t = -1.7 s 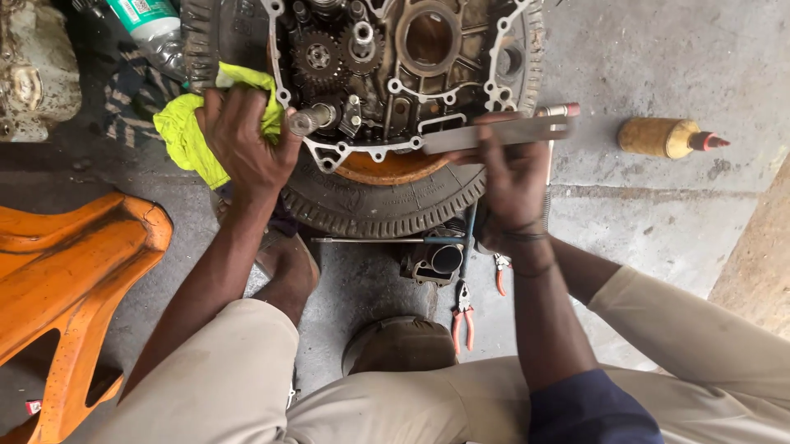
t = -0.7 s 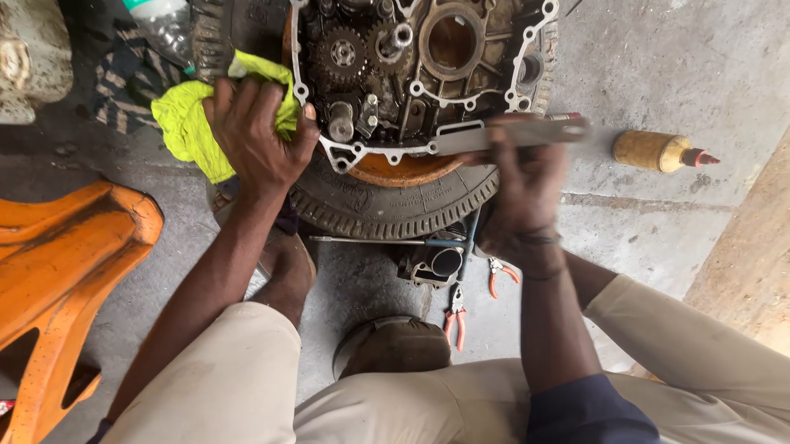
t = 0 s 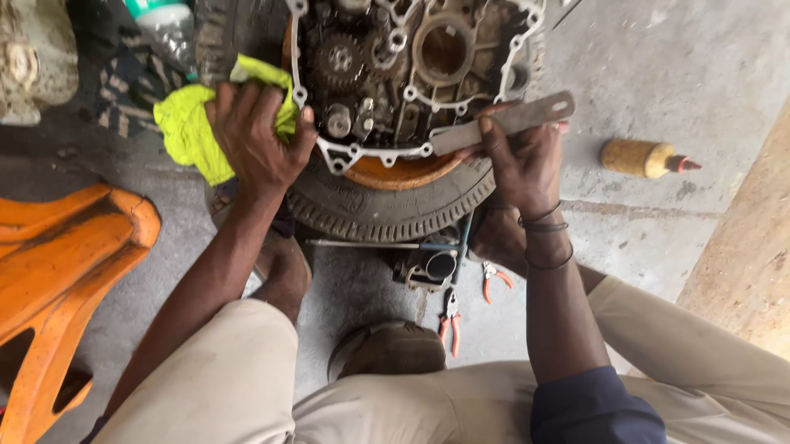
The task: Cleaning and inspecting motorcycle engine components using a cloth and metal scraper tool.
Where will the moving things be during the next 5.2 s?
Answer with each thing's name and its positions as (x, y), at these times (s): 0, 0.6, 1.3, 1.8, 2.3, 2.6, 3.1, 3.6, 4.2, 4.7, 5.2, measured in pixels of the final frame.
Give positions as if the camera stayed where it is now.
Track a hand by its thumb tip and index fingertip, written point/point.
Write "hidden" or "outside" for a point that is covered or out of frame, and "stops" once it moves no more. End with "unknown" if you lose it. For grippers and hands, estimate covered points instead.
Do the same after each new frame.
flat metal scraper: (502, 123) (462, 147) (514, 140) (502, 136) (497, 128) (480, 133) (451, 161) (265, 251) (538, 148) (552, 134) (530, 145)
neon yellow cloth: (211, 122) (206, 126) (196, 127) (196, 123) (194, 123) (194, 122) (229, 108) (224, 202) (268, 144) (241, 148) (243, 150)
left hand: (308, 109)/(285, 107) (305, 110)/(281, 111) (300, 106)/(277, 110) (297, 106)/(274, 108) (296, 108)/(271, 109) (297, 112)/(271, 105) (223, 88)/(238, 91) (189, 213)/(214, 196) (256, 108)/(255, 121) (293, 96)/(267, 120) (294, 102)/(266, 122)
right hand: (485, 122)/(484, 115) (453, 139)/(447, 137) (500, 135)/(495, 128) (489, 133)/(490, 122) (481, 124)/(484, 113) (469, 128)/(469, 118) (427, 168)/(414, 160) (256, 247)/(248, 230) (529, 142)/(539, 138) (542, 126)/(551, 121) (526, 135)/(542, 126)

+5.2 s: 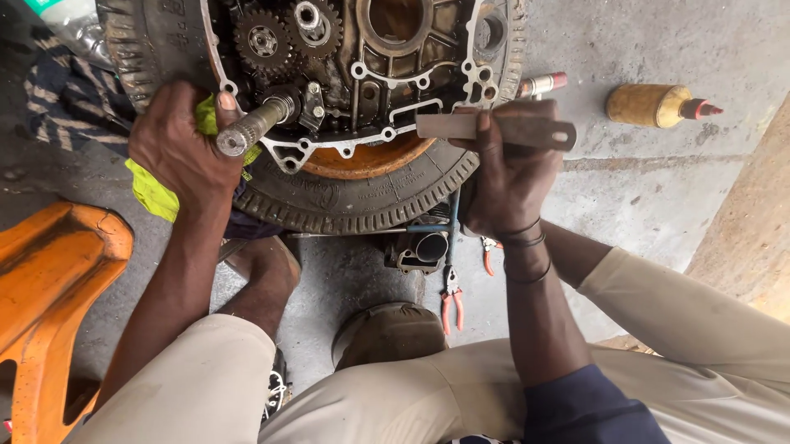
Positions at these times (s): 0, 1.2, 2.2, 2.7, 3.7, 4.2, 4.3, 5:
flat metal scraper: (495, 130) (495, 117) (522, 111) (450, 132) (496, 122) (446, 136) (459, 132) (437, 128)
right hand: (490, 119)/(507, 107) (495, 107)/(514, 91) (504, 101)/(514, 95) (460, 124)/(481, 104) (485, 111)/(495, 100) (441, 125)/(455, 115) (446, 124)/(455, 113) (437, 122)/(469, 93)

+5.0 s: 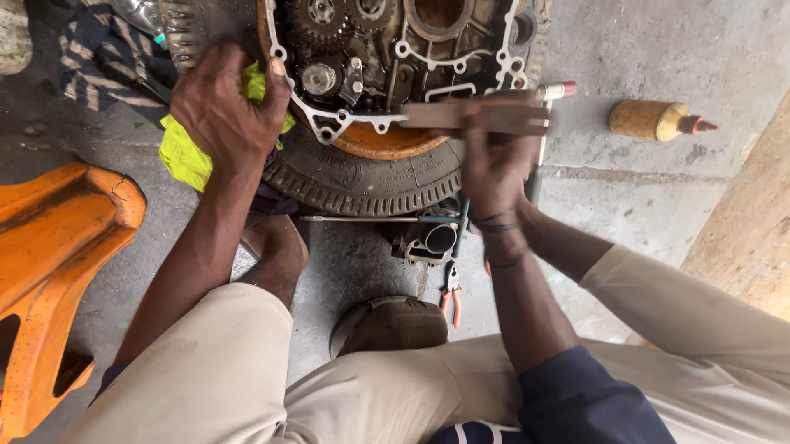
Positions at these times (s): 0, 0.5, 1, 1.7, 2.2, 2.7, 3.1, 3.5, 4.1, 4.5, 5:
flat metal scraper: (475, 117) (497, 117) (474, 126) (499, 121) (472, 126) (496, 119) (473, 119) (449, 120) (441, 120) (412, 114) (431, 93)
left hand: (272, 66)/(247, 87) (278, 67)/(248, 92) (277, 62)/(251, 88) (277, 59)/(254, 78) (280, 52)/(250, 80) (280, 55)/(253, 84) (280, 56)/(253, 80) (280, 55)/(256, 72) (282, 52)/(253, 74) (279, 49)/(251, 66) (271, 58)/(240, 54)
right hand: (477, 110)/(509, 86) (481, 105)/(488, 97) (447, 118)/(480, 98) (458, 113)/(456, 106) (443, 117)/(442, 110) (454, 113)/(449, 110) (442, 111)/(442, 104) (426, 115)/(427, 108) (408, 108)/(414, 103) (388, 106)/(390, 102) (394, 100)/(395, 93)

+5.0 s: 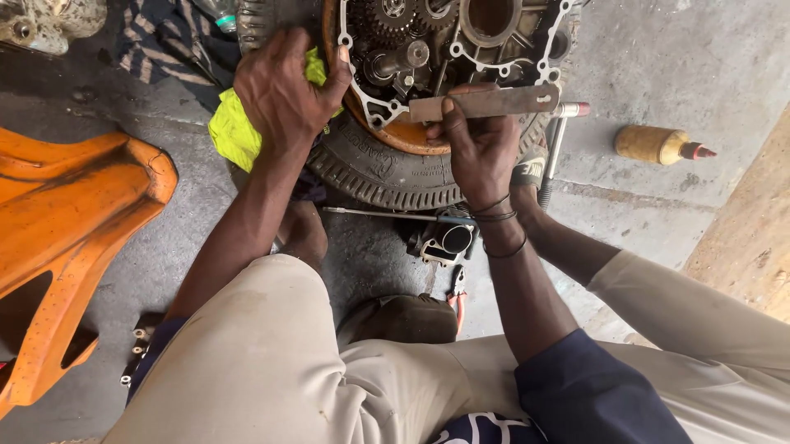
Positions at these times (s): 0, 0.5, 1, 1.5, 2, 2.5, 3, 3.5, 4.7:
flat metal scraper: (484, 104) (483, 106) (479, 106) (479, 110) (489, 98) (478, 105) (465, 108) (480, 100) (462, 110)

